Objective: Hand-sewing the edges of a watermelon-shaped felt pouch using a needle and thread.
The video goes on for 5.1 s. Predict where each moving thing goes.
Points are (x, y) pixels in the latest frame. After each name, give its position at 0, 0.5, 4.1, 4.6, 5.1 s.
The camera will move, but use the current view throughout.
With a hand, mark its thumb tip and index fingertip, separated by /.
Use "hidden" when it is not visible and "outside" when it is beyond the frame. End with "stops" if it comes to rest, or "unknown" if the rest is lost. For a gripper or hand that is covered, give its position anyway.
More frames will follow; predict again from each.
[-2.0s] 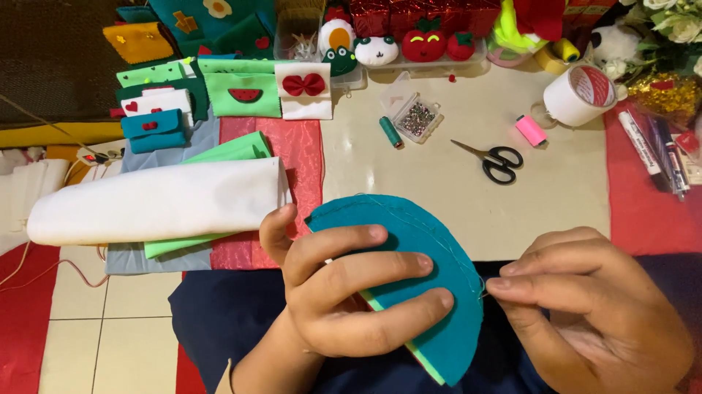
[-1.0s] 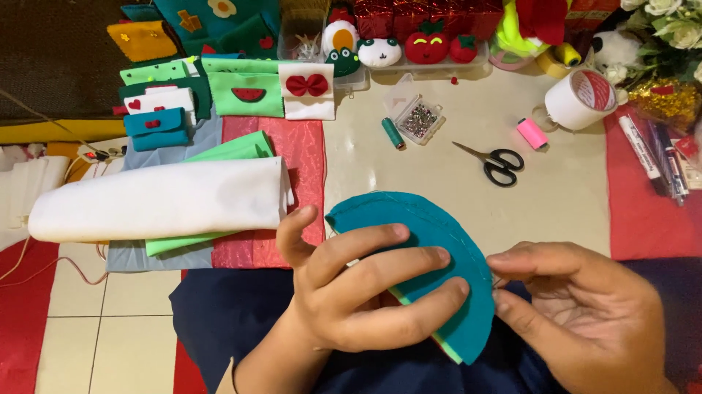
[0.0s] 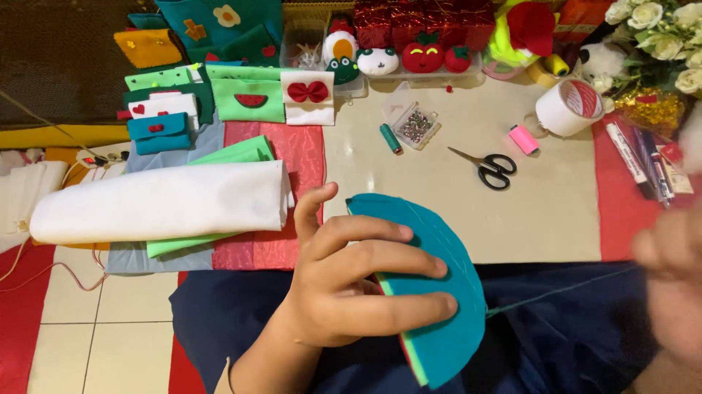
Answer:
watermelon-shaped felt pouch: (430, 282) (454, 325) (388, 247) (392, 257) (400, 255)
left hand: (431, 280)/(451, 305) (433, 320)/(471, 338) (399, 237)/(376, 251) (406, 247)/(387, 257) (407, 246)/(409, 243)

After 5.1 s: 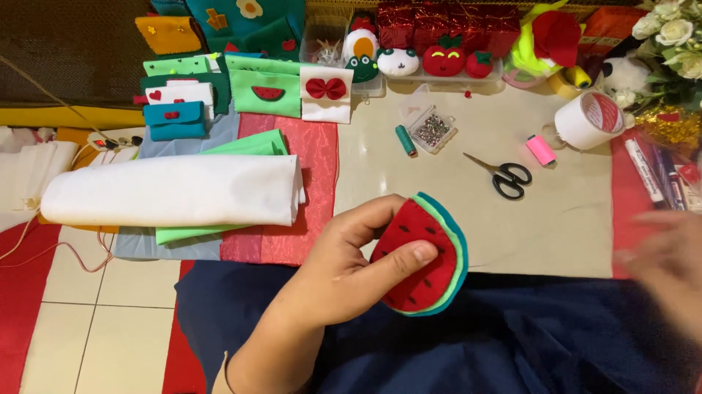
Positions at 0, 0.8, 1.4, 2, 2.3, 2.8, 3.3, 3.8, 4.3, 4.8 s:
watermelon-shaped felt pouch: (421, 256) (448, 276) (462, 293) (459, 295) (460, 297) (460, 297) (462, 303) (464, 304) (461, 305) (459, 302)
left hand: (430, 247)/(430, 244) (467, 265)/(439, 276) (474, 287)/(473, 282) (472, 288)/(471, 285) (477, 292)/(473, 285) (476, 292)/(472, 285) (479, 299)/(474, 292) (484, 300)/(472, 297) stops
right hand: (623, 249)/(641, 262) (496, 278)/(492, 262) (525, 284)/(501, 268) (501, 289)/(495, 288) (498, 295)/(497, 290) (500, 302)/(499, 294) (502, 309)/(500, 300) (501, 312)/(501, 303) (493, 317)/(499, 304) (503, 287)/(505, 290)

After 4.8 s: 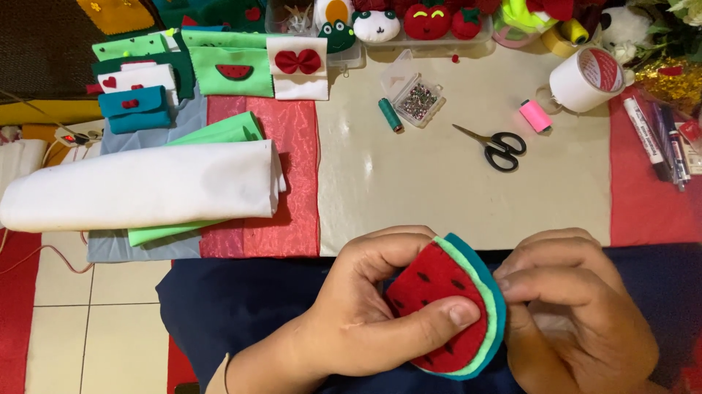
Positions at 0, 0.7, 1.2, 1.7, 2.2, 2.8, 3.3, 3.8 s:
watermelon-shaped felt pouch: (448, 306) (447, 315) (451, 312) (452, 317) (452, 315) (450, 313) (445, 305) (438, 290)
left hand: (474, 308)/(461, 299) (468, 314)/(463, 309) (477, 316)/(467, 307) (480, 319)/(468, 312) (477, 313)/(465, 310) (477, 311)/(464, 309) (469, 298)/(463, 294) (465, 280)/(444, 286)
right hand: (497, 282)/(499, 286) (499, 274)/(504, 281) (496, 281)/(499, 288) (503, 297)/(500, 299) (491, 321)/(485, 309) (499, 325)/(503, 313) (491, 298)/(480, 291) (493, 281)/(485, 260)

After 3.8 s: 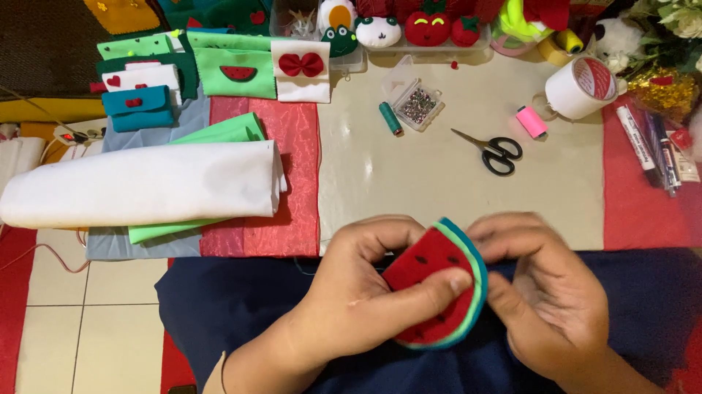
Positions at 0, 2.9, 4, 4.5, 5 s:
watermelon-shaped felt pouch: (437, 286) (398, 241) (423, 258) stops
sewing needle with teal thread: hidden (420, 243) (449, 264) (453, 264) (459, 265)
left hand: (462, 275)/(442, 281) (402, 222)/(393, 231) (432, 245)/(423, 253) (438, 245)/(428, 253) (441, 251)/(424, 251)
right hand: (489, 277)/(482, 257) (546, 299)/(610, 228) (482, 285)/(547, 274) (480, 284)/(546, 275) (481, 286)/(542, 270)

